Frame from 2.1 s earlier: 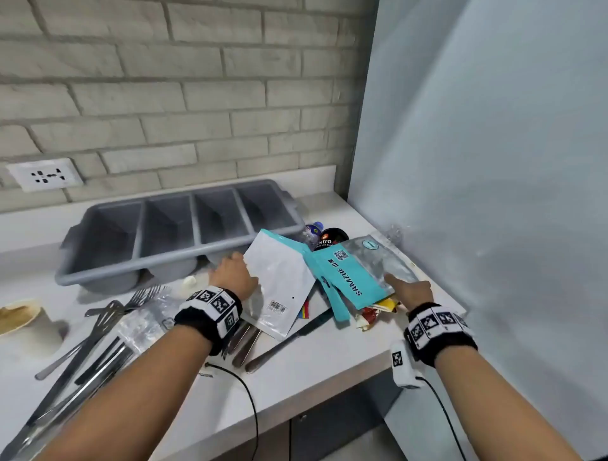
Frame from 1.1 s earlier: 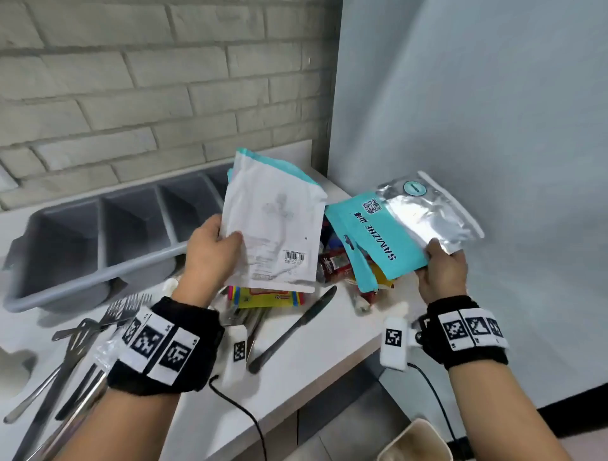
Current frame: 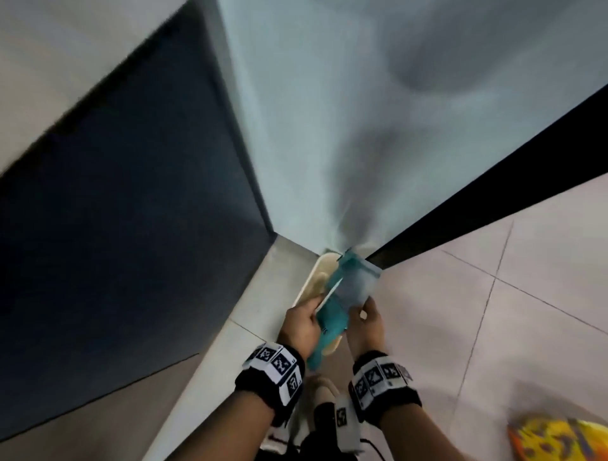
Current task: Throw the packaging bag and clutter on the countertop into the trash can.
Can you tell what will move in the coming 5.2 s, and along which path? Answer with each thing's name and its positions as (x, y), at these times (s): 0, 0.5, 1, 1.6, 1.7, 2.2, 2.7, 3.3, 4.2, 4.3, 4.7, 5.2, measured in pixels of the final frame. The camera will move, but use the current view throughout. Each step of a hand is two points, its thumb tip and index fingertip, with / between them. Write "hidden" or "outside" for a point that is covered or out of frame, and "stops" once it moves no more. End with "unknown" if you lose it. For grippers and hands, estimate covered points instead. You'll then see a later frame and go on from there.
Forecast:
teal and silver packaging bag: (346, 297) (326, 300) stops
crushed yellow printed paper cup: hidden hidden hidden hidden hidden outside hidden (309, 307) (307, 312) stops
flattened white paper cup: hidden hidden hidden hidden hidden outside (399, 19) (344, 324) (323, 295) stops
left hand: (318, 316)/(332, 298) (311, 313)/(313, 299) (311, 287)/(318, 267) unknown
right hand: (347, 306)/(344, 298) (349, 308)/(356, 298) (362, 297)/(345, 280) unknown

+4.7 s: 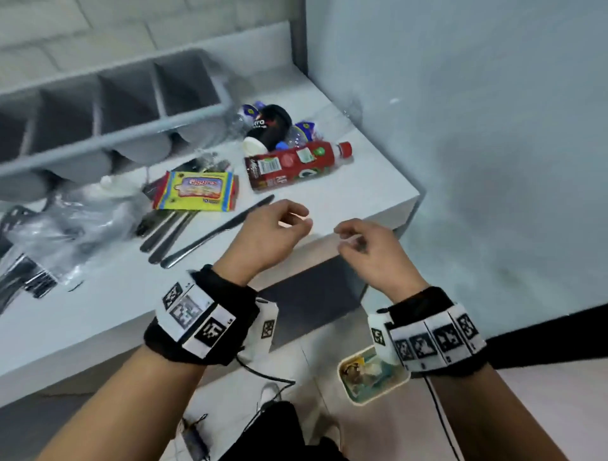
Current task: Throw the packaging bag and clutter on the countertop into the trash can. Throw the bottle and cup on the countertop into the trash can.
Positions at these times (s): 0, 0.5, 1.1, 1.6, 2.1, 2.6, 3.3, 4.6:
yellow wipes packet: (196, 191) (202, 192) (226, 173) (353, 312) (362, 361) stops
red tea bottle: (296, 163) (295, 167) (288, 169) (412, 357) (373, 375) stops
clear water bottle with blue cap: (312, 130) (312, 130) (312, 130) (312, 130) (312, 130) (312, 130) (312, 130) (324, 146)
left hand: (311, 221)/(313, 217) (203, 210)/(205, 178) (208, 185)/(217, 164) (348, 323)/(354, 313) (362, 360)/(360, 359) (365, 357)/(364, 360) (372, 283)/(374, 284) (277, 138)/(263, 111)
right hand: (338, 244)/(331, 230) (317, 173)/(298, 139) (298, 195)/(309, 157) (406, 366)/(416, 359) (367, 373)/(383, 367) (378, 380)/(381, 376) (392, 296)/(386, 284) (327, 159)/(317, 132)

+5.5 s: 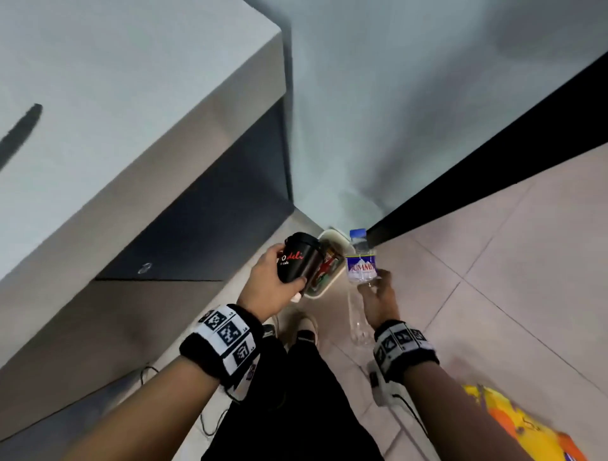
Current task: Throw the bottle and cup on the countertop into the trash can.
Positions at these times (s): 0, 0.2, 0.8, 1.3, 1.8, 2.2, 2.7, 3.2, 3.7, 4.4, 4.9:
black paper cup: (298, 259) (303, 268) (314, 263) (302, 274) stops
clear water bottle with blue cap: (361, 283) (345, 281) (328, 263) (316, 274) stops
stained white paper cup: hidden hidden hidden hidden hidden outside outside outside outside (260, 262) (301, 254)
clear plastic bag: outside outside outside outside outside outside outside outside outside (333, 237) (335, 259)
left hand: (303, 280)/(286, 247) (308, 283)/(293, 259) (314, 274)/(308, 260) (306, 263)/(307, 256) (241, 188)/(241, 185) outside outside outside unknown
right hand: (354, 282)/(365, 277) (338, 280)/(349, 274) (326, 264)/(331, 260) (318, 272)/(317, 268) (277, 217)/(267, 209) outside outside outside outside (360, 255)/(362, 248) (340, 272)/(344, 269)

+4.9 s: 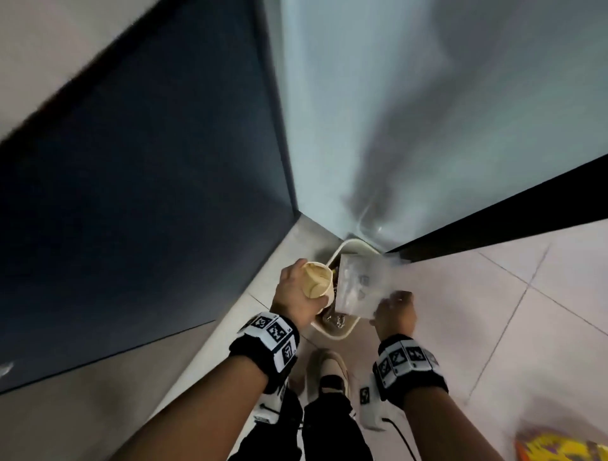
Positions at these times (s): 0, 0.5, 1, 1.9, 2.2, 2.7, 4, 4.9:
clear water bottle with blue cap: hidden hidden hidden hidden hidden hidden (530, 84) (352, 291)
stained white paper cup: (318, 283) (344, 273) (335, 277) stops
clear plastic bag: (369, 284) (358, 272) (367, 275) stops
flattened white paper cup: hidden hidden hidden hidden hidden hidden (140, 320) (318, 294)
left hand: (327, 298)/(306, 260) (336, 284)/(336, 264) (337, 283)/(332, 266) unknown
right hand: (379, 305)/(384, 299) (358, 291)/(361, 286) (358, 297)/(361, 293) unknown

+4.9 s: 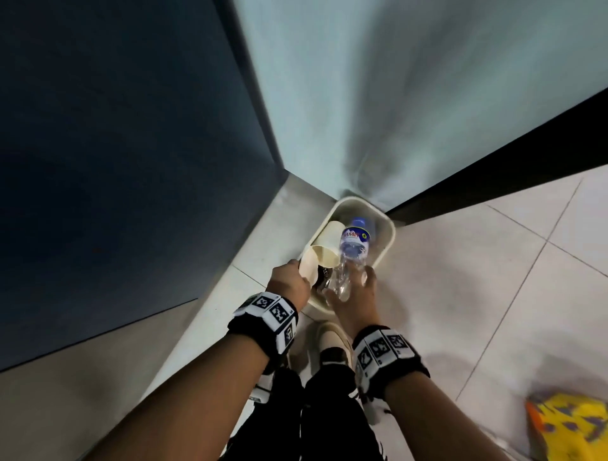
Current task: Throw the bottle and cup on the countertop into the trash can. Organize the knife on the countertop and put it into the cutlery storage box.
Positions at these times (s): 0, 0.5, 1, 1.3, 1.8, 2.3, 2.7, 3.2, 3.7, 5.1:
clear water bottle with blue cap: (350, 259) (348, 245) (346, 248) (346, 248) (346, 248) (346, 248) (346, 248) (346, 248) hidden hidden
flattened white paper cup: (309, 265) (323, 258) (310, 269) (310, 269) (310, 269) (310, 269) (310, 269) (310, 269) hidden hidden
left hand: (303, 275)/(299, 269) (319, 262)/(315, 255) (307, 262)/(299, 250) (285, 270)/(285, 248) unknown
right hand: (326, 291)/(349, 258) (330, 283)/(344, 247) (351, 288)/(350, 264) (340, 294)/(326, 261) unknown

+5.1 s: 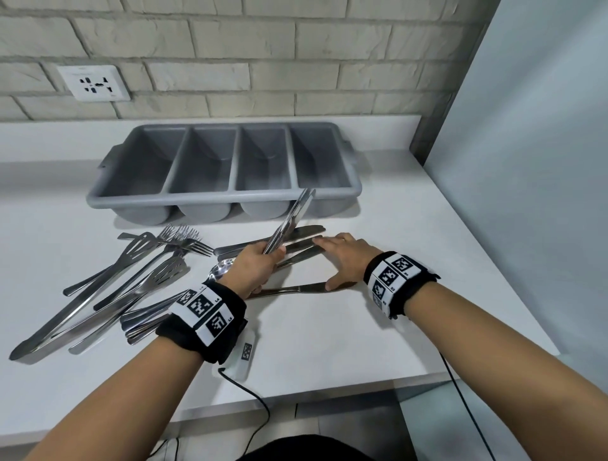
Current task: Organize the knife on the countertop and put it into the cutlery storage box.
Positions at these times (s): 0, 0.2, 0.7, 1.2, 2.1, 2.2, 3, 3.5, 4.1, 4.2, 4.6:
bunch of steel table knives: (280, 238) (278, 239) (290, 243) (316, 246) (323, 237) (320, 242) (244, 249) (262, 243) (313, 227) (314, 229) (306, 237)
left hand: (285, 246)/(283, 254) (279, 247)/(278, 254) (287, 250)/(280, 262) (312, 245)/(316, 254) (341, 239)/(337, 252) (339, 255)/(331, 258) (248, 267)/(248, 265) (262, 264)/(260, 265) (310, 234)/(309, 234) (315, 239)/(321, 240) (314, 234)/(322, 250)
right hand: (326, 286)/(315, 241) (328, 272)/(320, 254) (350, 264)/(346, 266) (353, 213)/(349, 219) (324, 184)/(322, 192) (318, 184)/(317, 194) (294, 249)/(294, 239) (321, 254)/(319, 248) (364, 212)/(360, 225) (361, 214)/(358, 228) (344, 214)/(339, 213)

